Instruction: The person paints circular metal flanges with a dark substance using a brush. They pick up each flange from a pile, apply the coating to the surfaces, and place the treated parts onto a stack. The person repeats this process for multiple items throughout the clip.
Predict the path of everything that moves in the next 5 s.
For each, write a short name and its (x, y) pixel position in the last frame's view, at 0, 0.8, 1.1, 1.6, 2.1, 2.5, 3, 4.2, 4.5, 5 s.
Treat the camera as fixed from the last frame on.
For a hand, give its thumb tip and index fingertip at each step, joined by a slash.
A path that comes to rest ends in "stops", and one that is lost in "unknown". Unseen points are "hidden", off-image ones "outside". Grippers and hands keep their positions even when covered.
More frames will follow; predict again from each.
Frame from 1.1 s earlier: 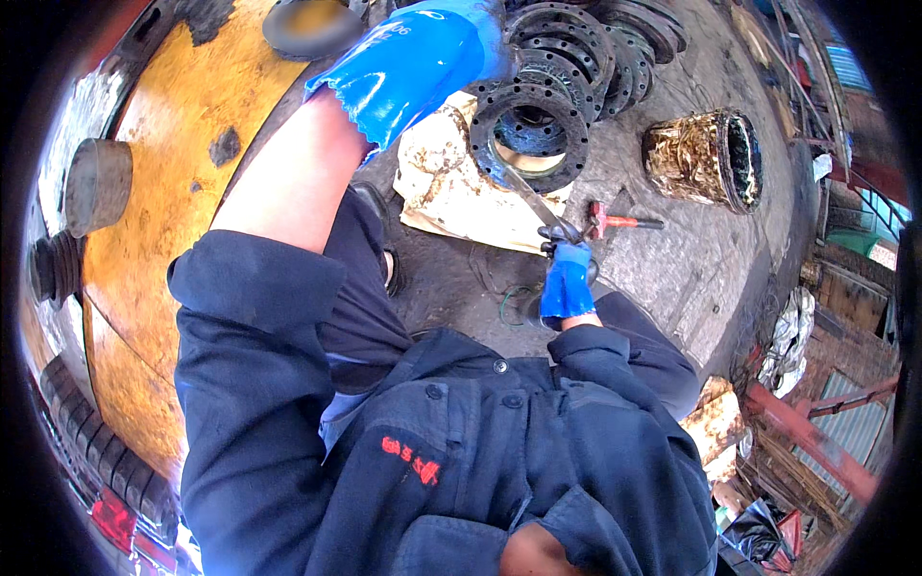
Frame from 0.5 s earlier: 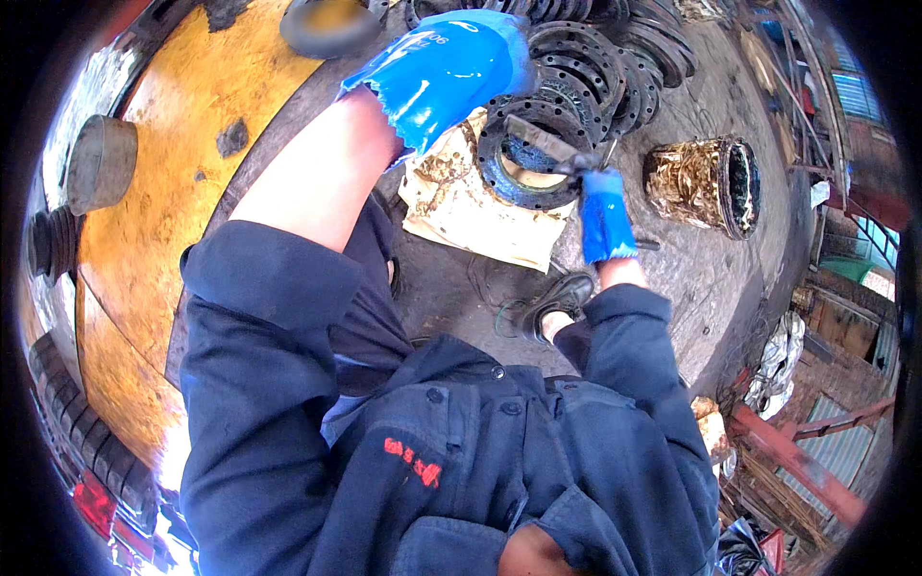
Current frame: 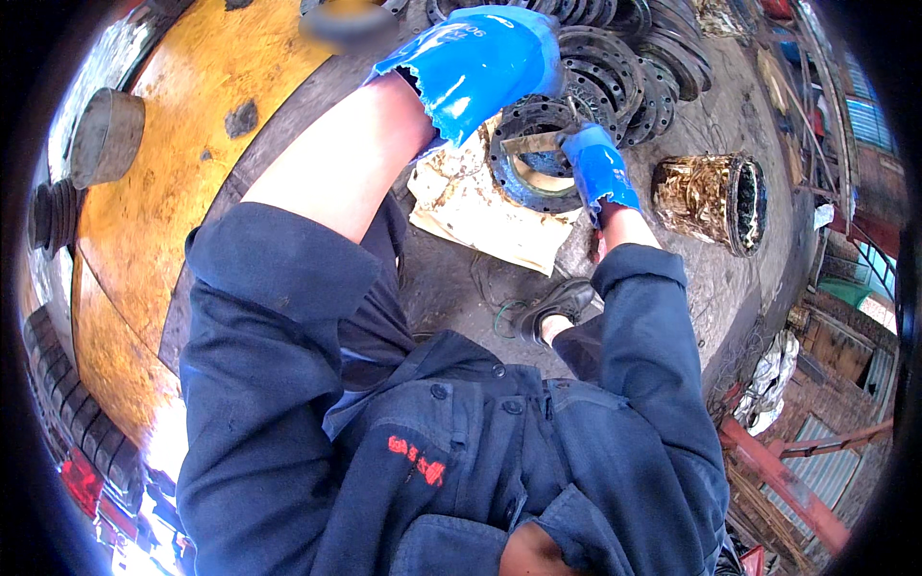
flat metal scraper blade: (539, 143) (535, 154) (530, 137) (533, 144) (708, 194) (728, 217) (699, 203) (559, 140) (551, 150) (540, 165)
left hand: (532, 64)/(529, 58) (547, 66)/(538, 59) (550, 68)/(541, 61) (550, 70)/(542, 67) (548, 76)/(543, 68) (532, 85)/(528, 72) (534, 96)/(530, 73) (546, 115)/(538, 76) (536, 116)/(536, 78) (517, 175)/(520, 157)
right hand: (559, 136)/(567, 136) (553, 146)/(560, 137) (555, 130)/(561, 122) (547, 139)/(555, 129) (728, 201)/(722, 198) (747, 247)/(750, 244) (715, 224)/(712, 216) (568, 166)/(565, 156) (565, 173)/(563, 164) (544, 186)/(543, 181)

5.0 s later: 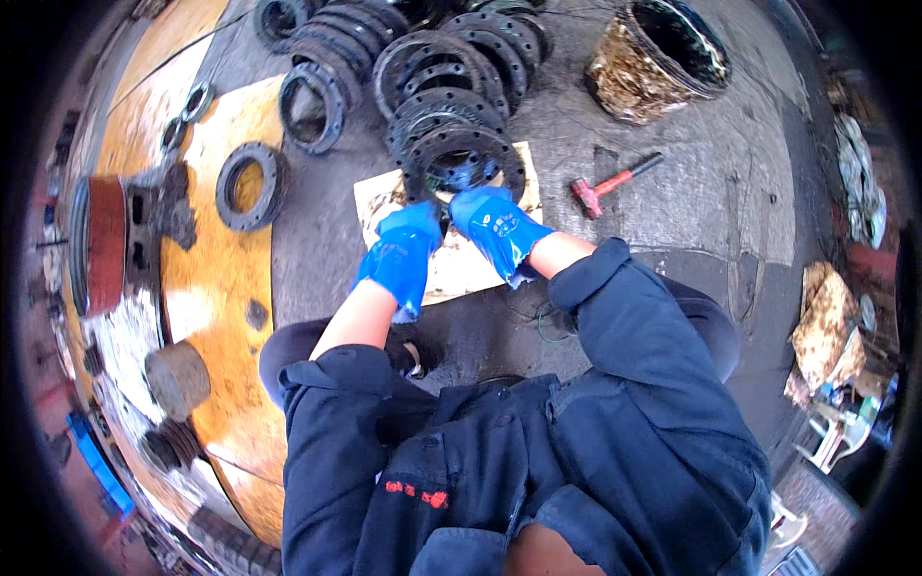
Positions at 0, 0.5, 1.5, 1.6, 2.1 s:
flat metal scraper blade: (449, 199) (459, 226) (479, 203) (470, 208) (469, 206)
red hammer with black grip: (609, 183) (599, 190) (538, 145) (502, 174) (505, 189)
right hand: (465, 212)/(466, 206) (618, 175)/(620, 178) (558, 186)/(572, 179) (532, 210)/(548, 204) (523, 226)/(537, 221)

